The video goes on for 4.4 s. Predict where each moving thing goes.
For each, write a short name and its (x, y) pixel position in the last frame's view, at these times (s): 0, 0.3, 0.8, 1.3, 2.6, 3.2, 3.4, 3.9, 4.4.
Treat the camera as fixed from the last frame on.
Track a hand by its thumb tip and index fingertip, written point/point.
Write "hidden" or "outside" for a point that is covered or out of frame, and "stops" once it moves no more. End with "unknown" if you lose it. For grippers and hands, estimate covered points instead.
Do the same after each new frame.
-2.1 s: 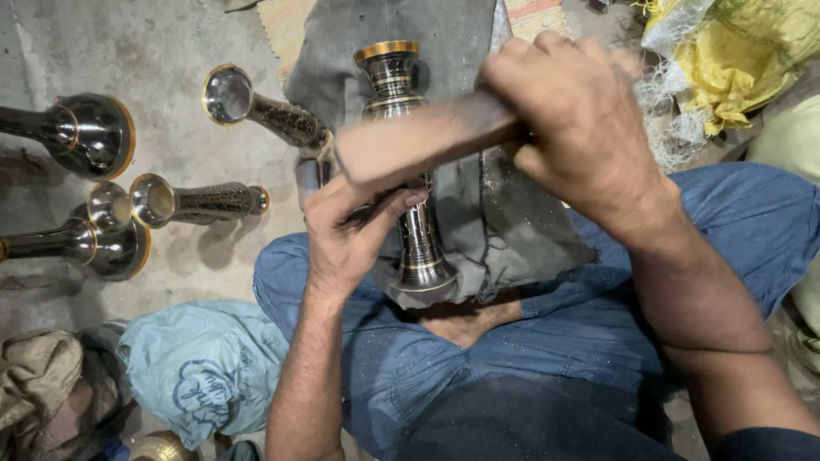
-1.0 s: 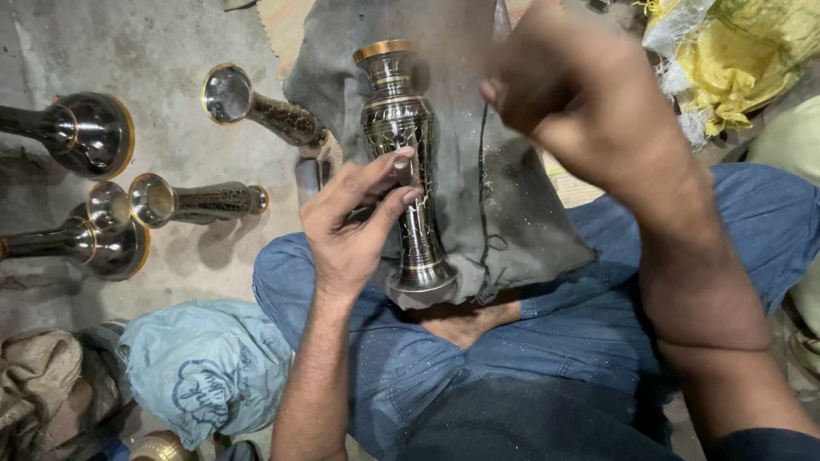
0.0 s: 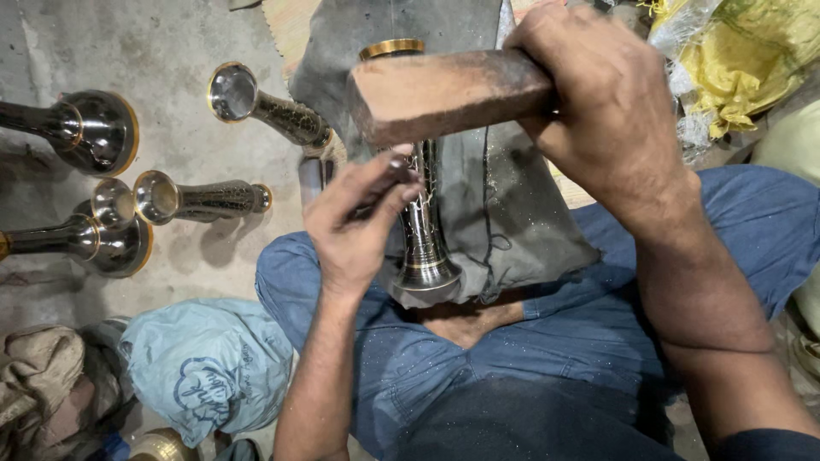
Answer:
wooden mallet stick: (487, 88) (477, 112) (483, 117) (476, 90) (497, 67) (510, 95) (517, 110) (532, 77) (515, 57)
small metal chisel: (398, 170) (393, 169) (385, 168) (377, 166) (415, 155) (415, 159) stops
left hand: (409, 185)/(394, 148) (413, 188)/(398, 151) (409, 188)/(399, 164) (381, 183)/(361, 152) (415, 179)/(409, 147) (417, 181)/(412, 149) stops
right hand: (514, 79)/(528, 59) (498, 108)/(511, 75) (525, 118)/(513, 82) (509, 101)/(507, 71) (510, 106)/(527, 57) (541, 102)/(541, 68) (537, 111)/(541, 74) (546, 98)/(552, 76) (514, 107)/(537, 69)

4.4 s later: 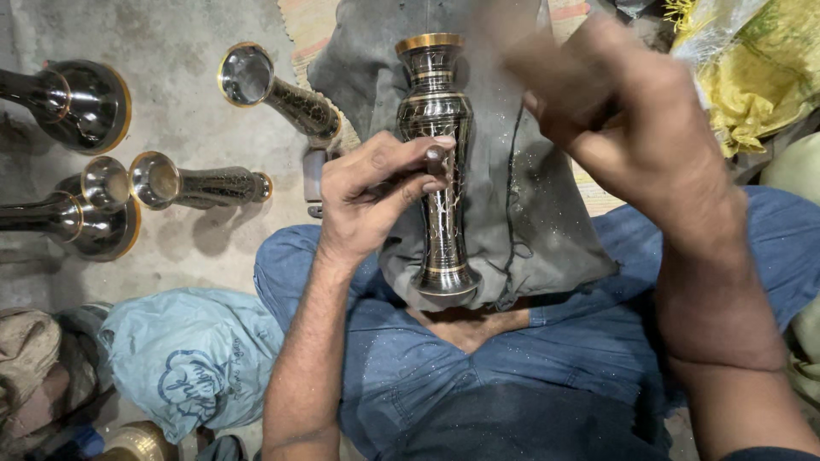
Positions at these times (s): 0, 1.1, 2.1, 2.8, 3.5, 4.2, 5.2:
wooden mallet stick: (545, 61) (451, 70) (518, 86) (506, 67) (508, 101) (514, 107) (514, 104)
small metal chisel: (436, 158) (398, 152) hidden (433, 136) hidden hidden hidden
left hand: (433, 184)/(430, 149) (416, 175)/(401, 138) (433, 168)/(423, 137) (434, 167)/(425, 132) (433, 171)/(429, 133) (432, 174)/(427, 132) (414, 171)/(411, 147)
right hand: (538, 112)/(566, 75) (449, 138)/(448, 29) (535, 84)/(554, 68) (521, 98)/(540, 42) (538, 107)/(542, 75) (543, 105)/(542, 78) (544, 106)/(549, 73)

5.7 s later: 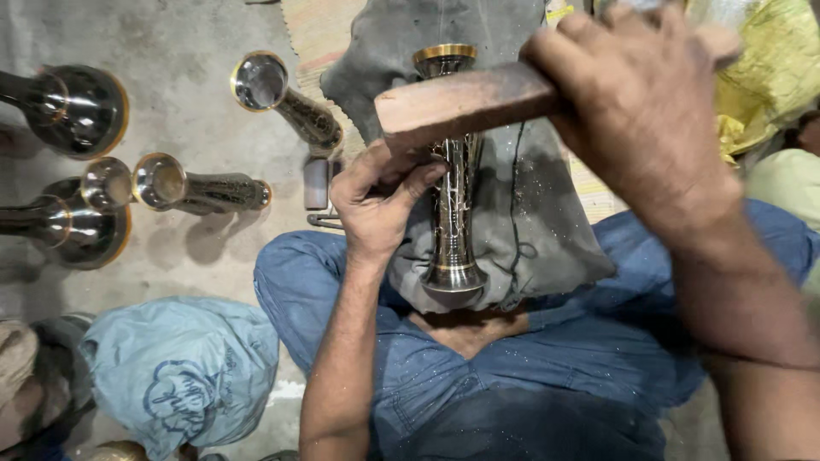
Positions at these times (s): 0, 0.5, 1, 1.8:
wooden mallet stick: (525, 90) (515, 49) (455, 57) (504, 74)
slender black engraved vase: (452, 173) (452, 173) (440, 158) (436, 166)
left hand: (433, 168)/(415, 137) (434, 161)/(418, 131) (387, 143)/(364, 110) (441, 161)/(429, 131)
right hand: (524, 80)/(540, 52) (549, 66)/(558, 18) (436, 130)/(466, 36) (527, 97)/(530, 43)

